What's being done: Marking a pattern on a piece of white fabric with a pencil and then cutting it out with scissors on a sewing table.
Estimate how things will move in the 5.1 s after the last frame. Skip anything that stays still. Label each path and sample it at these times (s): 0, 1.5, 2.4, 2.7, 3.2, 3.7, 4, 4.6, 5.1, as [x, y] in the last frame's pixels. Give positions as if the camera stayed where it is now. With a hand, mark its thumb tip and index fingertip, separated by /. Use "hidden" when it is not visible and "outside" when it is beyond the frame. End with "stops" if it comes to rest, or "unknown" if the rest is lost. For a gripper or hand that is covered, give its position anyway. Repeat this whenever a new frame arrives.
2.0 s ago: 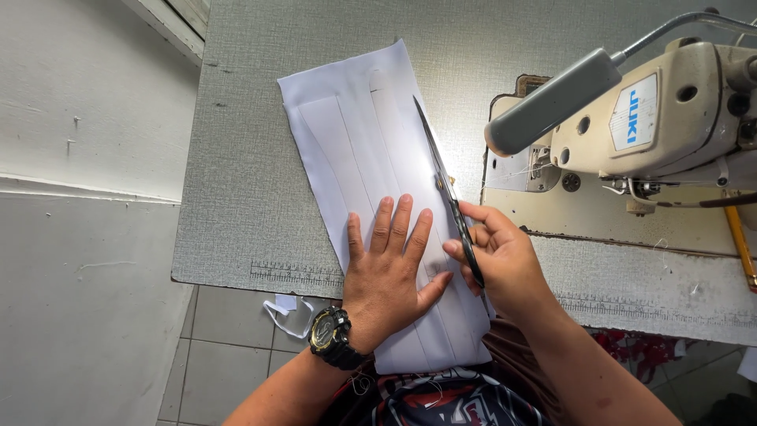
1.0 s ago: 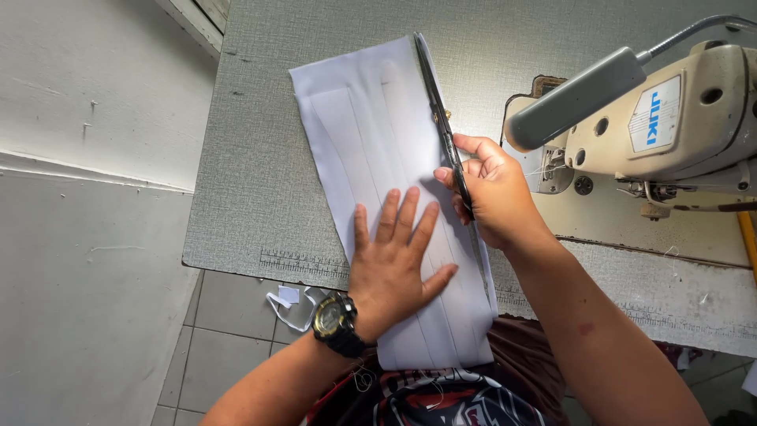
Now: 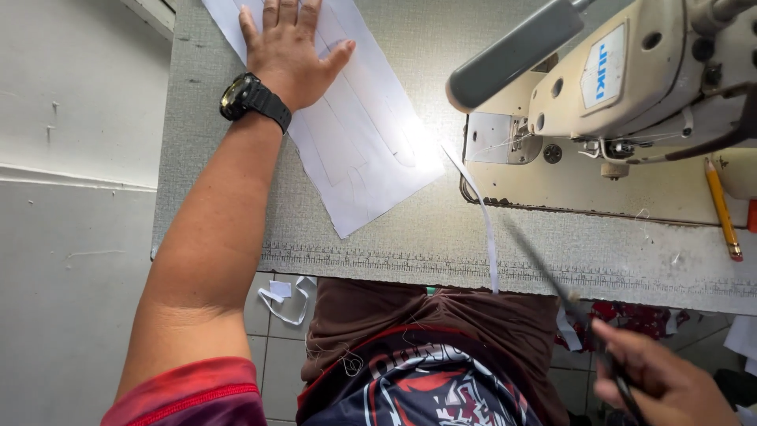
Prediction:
black tailor's scissors: [570, 308] [461, 290] [455, 288] [455, 288] [452, 283] [448, 275] [452, 279] [440, 260] [429, 242]
white fabric with collar outline: [331, 101] [360, 135] [370, 152] [375, 164] stops
left hand: [348, 44]/outside [387, 88]/[356, 31] [405, 124]/[374, 66] [406, 134]/[383, 82] [357, 163]/[345, 131] [368, 186]/[357, 153] [375, 196]/[364, 165] [386, 221]/[376, 187] [389, 227]/[379, 193]
right hand: [598, 391]/[591, 326] [478, 359]/[475, 308] [470, 360]/[468, 305] [468, 359]/[468, 305] [468, 354]/[468, 301] [461, 348]/[460, 295] [463, 350]/[464, 297] [448, 328]/[450, 278] [435, 310]/[440, 263]

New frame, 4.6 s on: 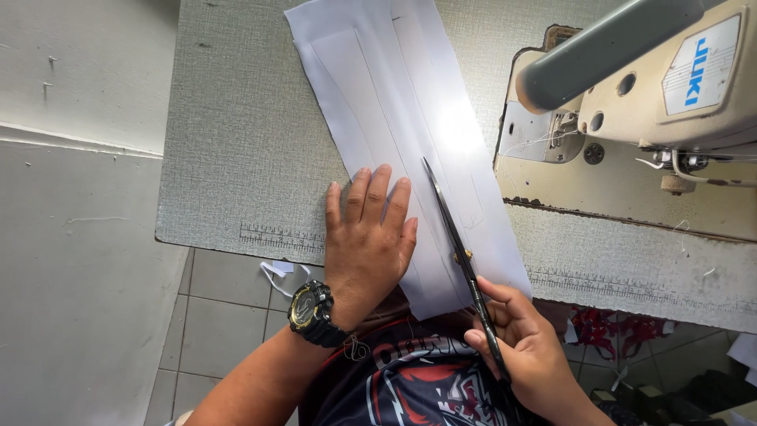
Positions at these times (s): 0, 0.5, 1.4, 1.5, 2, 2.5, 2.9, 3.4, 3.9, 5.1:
black tailor's scissors: [465, 262] [456, 241] [435, 183] [437, 184] [426, 155] [414, 119] [406, 94] [410, 65] [628, 284] [685, 228]
white fabric with collar outline: [406, 157] [407, 161] [406, 159] [407, 159] [402, 156] [398, 158] [394, 161] [363, 138] [357, 76] [367, 78]
narrow white fabric band: hidden hidden hidden hidden hidden hidden hidden [471, 175] [471, 175] [274, 306]
left hand: [414, 219]/[407, 182] [417, 226]/[410, 188] [418, 226]/[410, 188] [418, 226]/[410, 188] [418, 227]/[409, 189] [416, 228]/[408, 189] [415, 229]/[407, 191] [374, 152]/[367, 108] outside outside
right hand: [469, 334]/[475, 281] [459, 315]/[465, 264] [436, 252]/[445, 208] [438, 254]/[447, 207] [423, 217]/[438, 181] [411, 178]/[428, 145] [412, 150]/[421, 118] [432, 134]/[432, 90] [608, 356]/[636, 302] [484, 339]/[477, 337]

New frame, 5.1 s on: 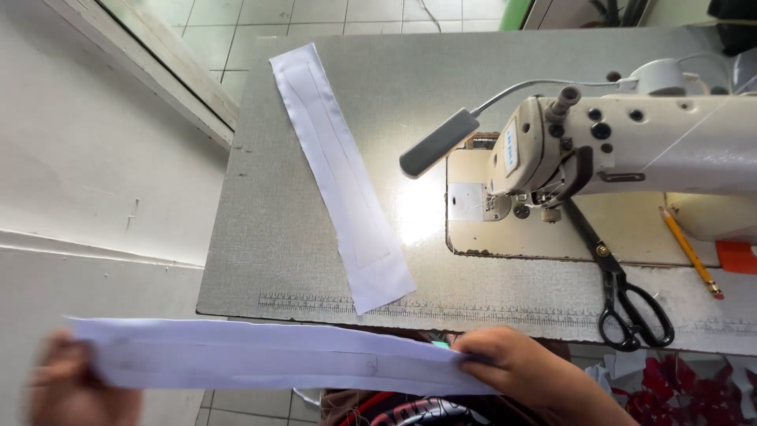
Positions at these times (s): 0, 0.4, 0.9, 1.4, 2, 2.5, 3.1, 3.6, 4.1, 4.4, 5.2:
black tailor's scissors: [604, 254] [604, 254] [604, 254] [608, 259] [526, 349] [447, 321] [445, 318] [448, 312] [459, 395] [497, 345] [391, 325]
white fabric with collar outline: [342, 180] [342, 180] [342, 180] [332, 197] [323, 246] [320, 265] [321, 273] [325, 278] [293, 165] [311, 191] [316, 258]
narrow white fabric band: [284, 355] [346, 340] [360, 327] stops
small white fabric offcut: hidden hidden hidden hidden hidden hidden hidden [448, 263] [375, 367] hidden hidden
left hand: [90, 354]/[81, 336] [223, 336]/[222, 333] [215, 273]/[204, 259] [363, 235]/[360, 216] [359, 265]/[346, 235] [345, 288]/[340, 263] [348, 299]/[343, 272] [349, 305]/[345, 279] [323, 191]/[320, 182] [314, 228]/[309, 212] [324, 292]/[308, 269]
right hand: [460, 369]/[455, 370] [472, 338]/[476, 342] [466, 389]/[462, 366] [619, 329]/[624, 290] outside/[551, 368] [459, 390]/[462, 338] [456, 390]/[462, 337] [461, 382]/[465, 329] outside/[486, 404] [524, 422]/[514, 358] [422, 387]/[409, 345]

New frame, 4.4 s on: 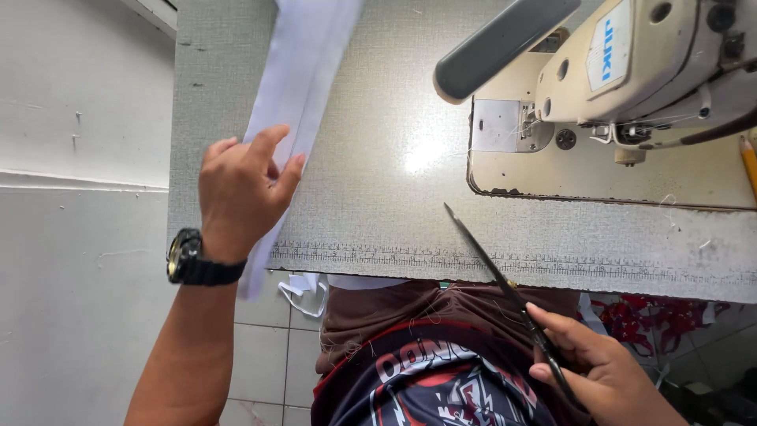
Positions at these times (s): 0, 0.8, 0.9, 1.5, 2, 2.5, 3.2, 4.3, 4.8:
black tailor's scissors: [515, 293] [398, 278] [389, 278] [520, 290] [374, 278] [449, 253] [450, 316] [490, 312] [398, 233]
white fabric with collar outline: [287, 106] [302, 199] [302, 204] [308, 191] [295, 195] [296, 150] [324, 175] [309, 180] [310, 182]
left hand: [296, 157]/[287, 134] [313, 237]/[291, 209] [311, 239]/[290, 212] [316, 228]/[289, 199] [313, 247]/[285, 219] [348, 228]/[326, 182] [279, 202]/[288, 193] [293, 216]/[289, 186] [291, 221]/[289, 191]
right hand: [535, 369]/[528, 303] [431, 344]/[414, 294] [409, 333]/[398, 280] [524, 371]/[536, 310] [406, 337]/[387, 291] [458, 340]/[461, 275] [485, 401]/[467, 330] [501, 390]/[502, 329] [405, 306]/[407, 251]

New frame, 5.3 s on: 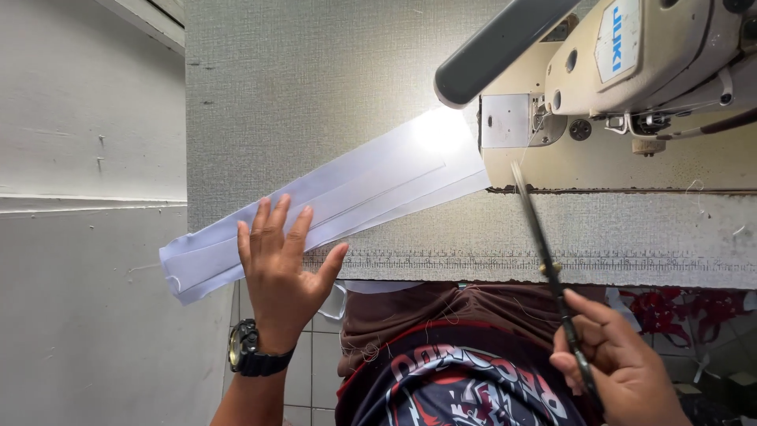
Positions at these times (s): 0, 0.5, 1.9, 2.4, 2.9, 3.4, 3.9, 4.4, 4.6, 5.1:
black tailor's scissors: [551, 272] [521, 280] [498, 277] [498, 273] [494, 259] [535, 275] [726, 189] [742, 163] stops
white fabric with collar outline: [331, 199] [329, 206] [329, 228] [325, 229] [327, 237] [313, 163] [318, 80] [324, 71] [327, 93] [325, 140]
small white fabric offcut: hidden hidden hidden hidden [487, 197] [487, 199] [403, 313] stops
left hand: [344, 243]/[316, 213] [414, 196]/[410, 198] [402, 222]/[401, 206] [403, 228]/[403, 214] [408, 241]/[407, 226] [354, 186]/[355, 165] outside [333, 28]/[314, 9] [332, 63]/[310, 39] [330, 139]/[298, 95]
right hand: [559, 359]/[565, 292] [531, 359]/[533, 294] [505, 352]/[509, 294] [502, 349]/[510, 291] [500, 337]/[506, 280] [542, 364]/[543, 296] [687, 270]/[718, 227] [526, 226]/[545, 172] [478, 257]/[511, 178] [411, 171]/[451, 89]

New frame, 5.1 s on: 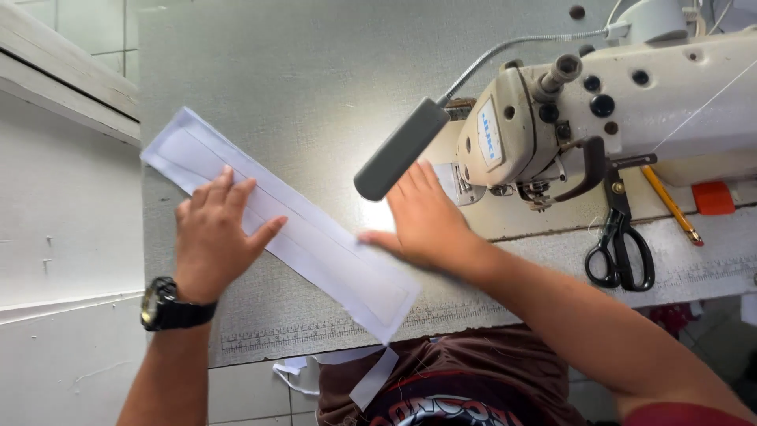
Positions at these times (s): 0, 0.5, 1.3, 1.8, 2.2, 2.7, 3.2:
white fabric with collar outline: [282, 221] [373, 259] [386, 260] [371, 271] [374, 275] [393, 265] [339, 249]
left hand: [286, 220]/[254, 184] [339, 276]/[315, 237] [253, 249]/[245, 252] [245, 262]/[236, 269] [245, 277]/[241, 277] [231, 263]/[230, 272] [214, 229]/[199, 220]
right hand: [361, 241]/[387, 168] [406, 313]/[402, 288] [529, 241]/[535, 217] [536, 233]/[535, 222] [539, 230]/[540, 215] [554, 220]/[556, 200] [527, 220]/[541, 212]

